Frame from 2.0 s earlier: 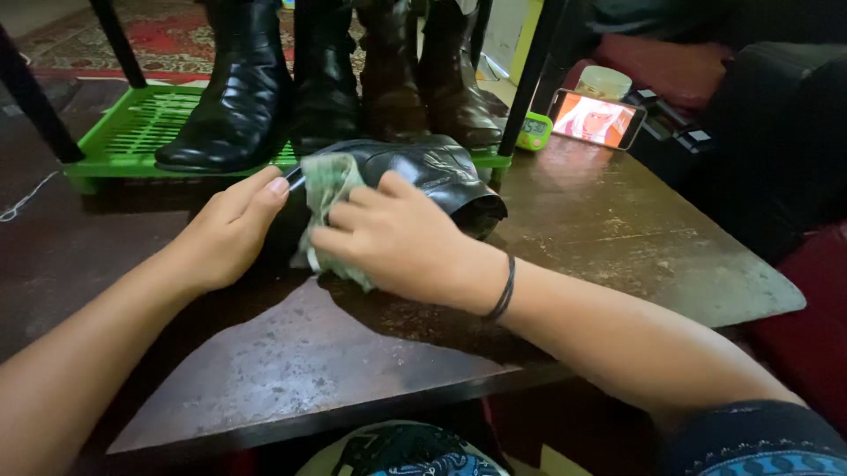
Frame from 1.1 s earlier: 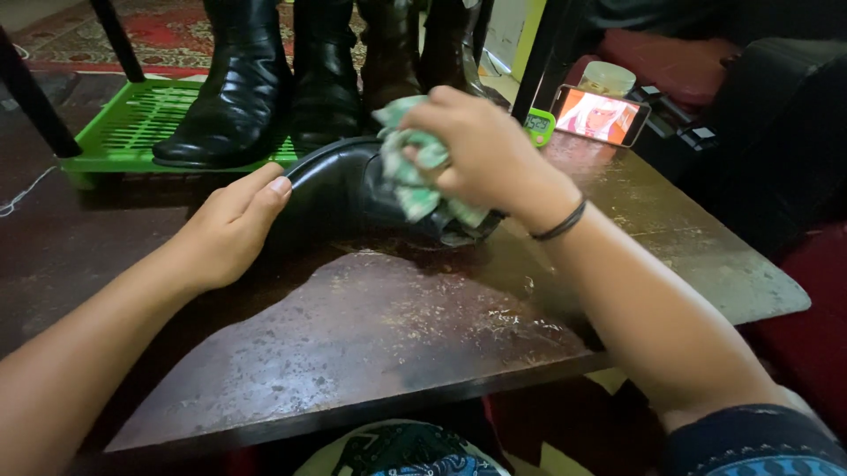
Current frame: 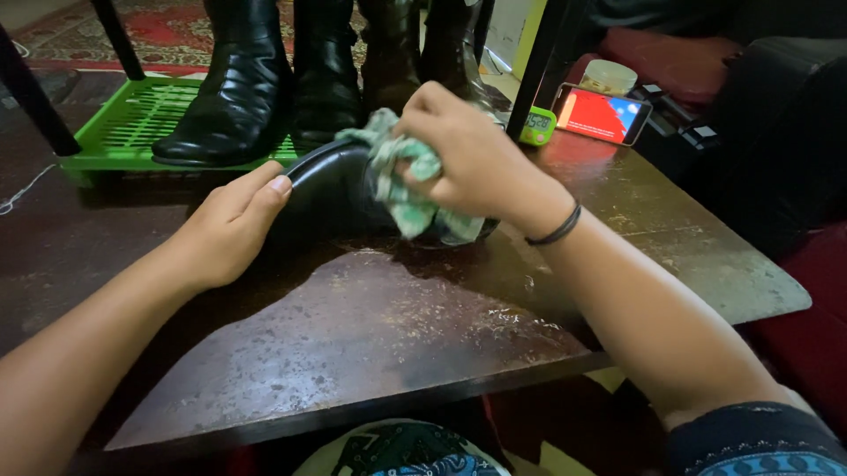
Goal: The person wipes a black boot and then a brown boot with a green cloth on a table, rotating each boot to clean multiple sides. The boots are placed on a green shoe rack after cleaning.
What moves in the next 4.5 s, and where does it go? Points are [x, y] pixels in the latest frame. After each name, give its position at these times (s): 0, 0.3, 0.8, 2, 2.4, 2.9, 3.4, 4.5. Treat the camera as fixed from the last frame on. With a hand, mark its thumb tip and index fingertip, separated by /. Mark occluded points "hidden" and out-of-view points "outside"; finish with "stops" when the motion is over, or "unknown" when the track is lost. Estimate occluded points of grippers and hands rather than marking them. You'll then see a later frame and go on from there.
black leather ankle boot: [353, 192] [369, 191] [372, 191] [347, 189] [372, 187] [333, 196] [364, 193] [344, 195]
green checked cloth: [404, 178] [422, 150] [446, 150] [388, 171] [335, 169] [348, 182] [409, 166] [388, 168]
right hand: [401, 170]/[402, 146] [432, 151]/[422, 119] [454, 141]/[434, 121] [425, 164]/[385, 135] [377, 184]/[329, 161] [391, 187]/[344, 150] [421, 157]/[397, 130] [418, 166]/[373, 134]

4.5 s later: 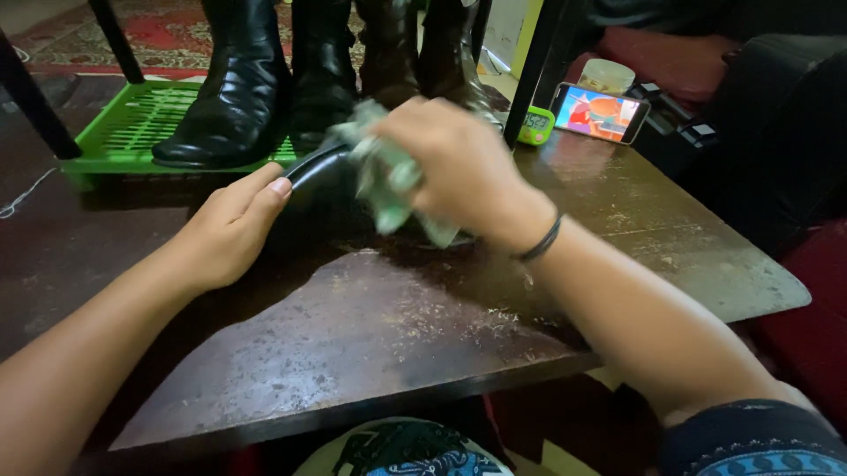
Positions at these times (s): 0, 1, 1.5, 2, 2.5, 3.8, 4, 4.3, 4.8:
black leather ankle boot: [344, 196] [364, 193] [362, 193] [352, 218] [342, 200] [361, 192] [344, 198] stops
green checked cloth: [388, 169] [416, 158] [416, 166] [330, 187] [374, 174] [419, 161] [387, 178] [397, 165] [388, 175]
left hand: [281, 186]/[288, 203] [279, 186]/[288, 208] [277, 184]/[285, 208] [275, 188]/[296, 173] [277, 185]/[282, 210] stops
right hand: [418, 167]/[372, 135] [434, 166]/[412, 126] [446, 163]/[402, 141] [393, 217]/[323, 182] [396, 181]/[348, 145] [421, 150]/[400, 113] [401, 180]/[369, 146] [447, 161]/[380, 139] [426, 182]/[367, 159]

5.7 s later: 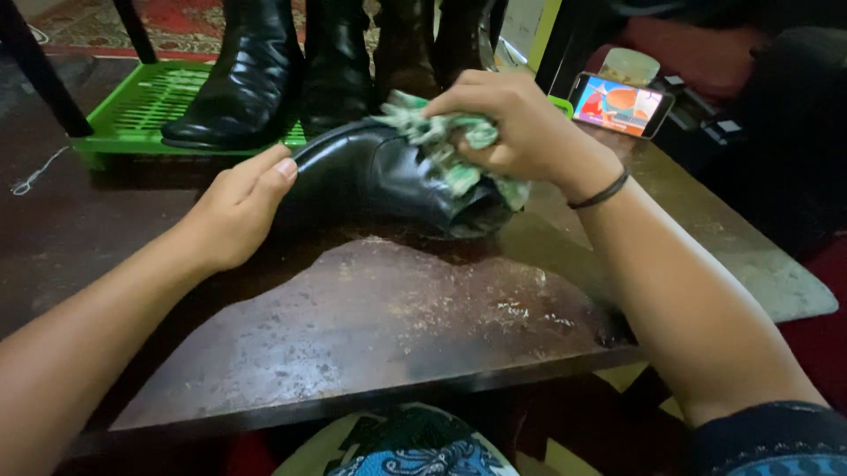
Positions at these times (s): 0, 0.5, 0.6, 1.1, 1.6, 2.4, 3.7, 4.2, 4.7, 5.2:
black leather ankle boot: [373, 178] [354, 182] [363, 179] [344, 207] [375, 175] [330, 192] [356, 196] [350, 206] [372, 185] [365, 181]
green checked cloth: [447, 143] [419, 173] [441, 150] [323, 161] [307, 185] [374, 175] [343, 155] [361, 125] [345, 179] [409, 156]
left hand: [283, 164]/[295, 190] [285, 170]/[291, 192] [284, 167]/[288, 193] [276, 163]/[304, 167] [272, 152]/[300, 202] [283, 154]/[304, 198] [283, 154]/[319, 172] [288, 158]/[310, 191] [295, 168]/[316, 183] [298, 170]/[312, 193]
right hand: [463, 144]/[427, 117] [438, 169]/[390, 151] [453, 145]/[425, 117] [370, 176]/[318, 161] [344, 211]/[285, 185] [403, 184]/[358, 134] [369, 196]/[334, 174] [373, 167]/[360, 163] [335, 253]/[359, 207] [431, 156]/[404, 108]

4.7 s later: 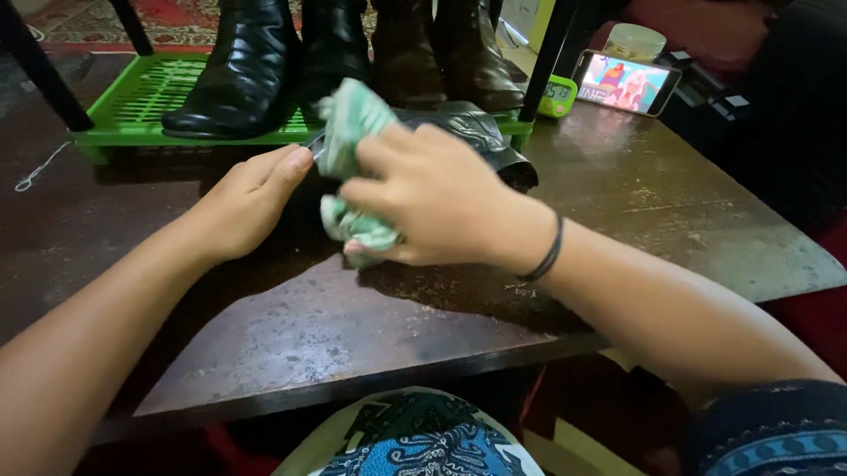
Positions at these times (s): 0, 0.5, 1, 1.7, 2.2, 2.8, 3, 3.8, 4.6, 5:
black leather ankle boot: [377, 172] [370, 168] [386, 165] [393, 164] [373, 169] [367, 180] [394, 167] [392, 170] [408, 152] [413, 152]
green checked cloth: [351, 165] [414, 141] [451, 125] [460, 111] [425, 149] [410, 154] [466, 127] [460, 115] [300, 166] [301, 167]
left hand: [300, 156]/[320, 172] [302, 159]/[317, 182] [301, 157]/[323, 170] [305, 162]/[316, 180] [307, 168]/[308, 190] [310, 172]/[307, 193] [317, 177]/[306, 200] [316, 178]/[306, 197] [283, 150]/[326, 174] [282, 146]/[327, 174]
right hand: [343, 241]/[365, 193] [436, 140]/[408, 92] [487, 124]/[445, 97] [476, 116]/[460, 86] [432, 164]/[396, 118] [439, 169]/[403, 140] [470, 124]/[461, 99] [469, 121]/[461, 91] [326, 193]/[277, 169] [322, 202]/[286, 187]

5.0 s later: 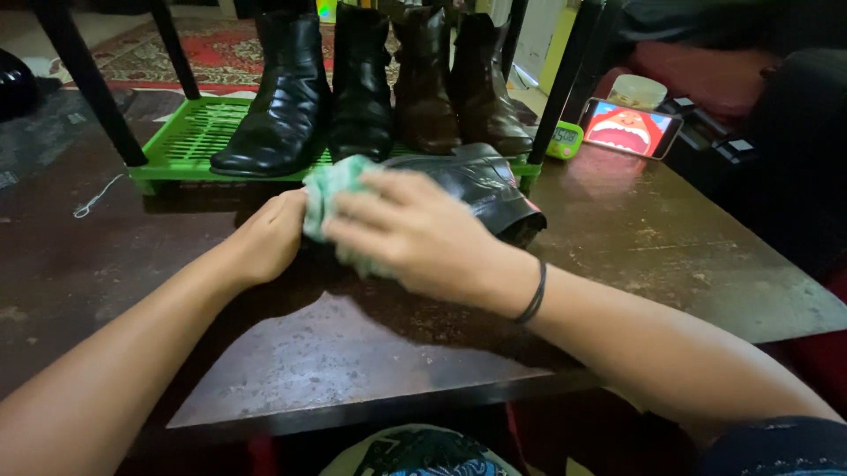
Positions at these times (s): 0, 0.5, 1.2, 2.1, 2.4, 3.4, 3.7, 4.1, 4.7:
black leather ankle boot: [434, 192] [423, 198] [417, 201] [406, 195] [415, 148] [438, 142] [400, 162] [404, 161] [415, 105]
green checked cloth: [337, 205] [360, 192] [480, 158] [488, 134] [541, 49] [354, 185] [398, 131] [546, 52] [592, 38]
left hand: [320, 185]/[356, 210] [313, 184]/[343, 210] [362, 235]/[350, 200] [316, 178]/[323, 190] [286, 158]/[309, 177] [317, 174]/[348, 182] [307, 168]/[334, 185] [295, 173]/[322, 195] [273, 137]/[273, 156]
right hand: [353, 236]/[324, 222] [389, 215]/[362, 193] [504, 162]/[500, 142] [501, 143]/[473, 108] [567, 71]/[557, 8] [364, 199]/[342, 179] [397, 150]/[386, 137] [557, 55]/outside [577, 30]/outside

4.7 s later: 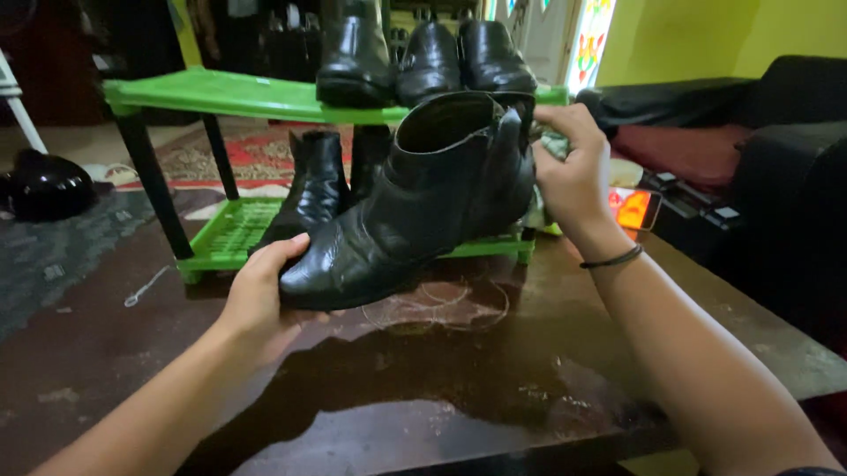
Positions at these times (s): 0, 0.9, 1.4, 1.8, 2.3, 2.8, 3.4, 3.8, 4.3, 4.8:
black leather ankle boot: [417, 205] [288, 57] [202, 8] outside [254, 15] [260, 20] [277, 27] [282, 31] [288, 36] [288, 36]
green checked cloth: [547, 152] [428, 101] [380, 102] [365, 103] [364, 114] [371, 121] [377, 125] [377, 128] [393, 112] [455, 158]
left hand: [308, 235]/[306, 248] [175, 143]/[226, 144] [116, 69]/[154, 103] [144, 31]/[171, 71] [227, 35]/[224, 70] [239, 35]/[235, 70] [269, 41]/[251, 85] [299, 40]/[257, 88] [300, 33]/[238, 41] [428, 179]/[402, 171]
right hand: [536, 146]/[520, 114] [438, 83]/[427, 18] [379, 61]/outside [351, 61]/[333, 15] [345, 90]/[339, 51] [350, 102]/[345, 60] [360, 99]/[341, 72] [360, 101]/[347, 79] [391, 95]/[359, 57] [457, 161]/[445, 128]

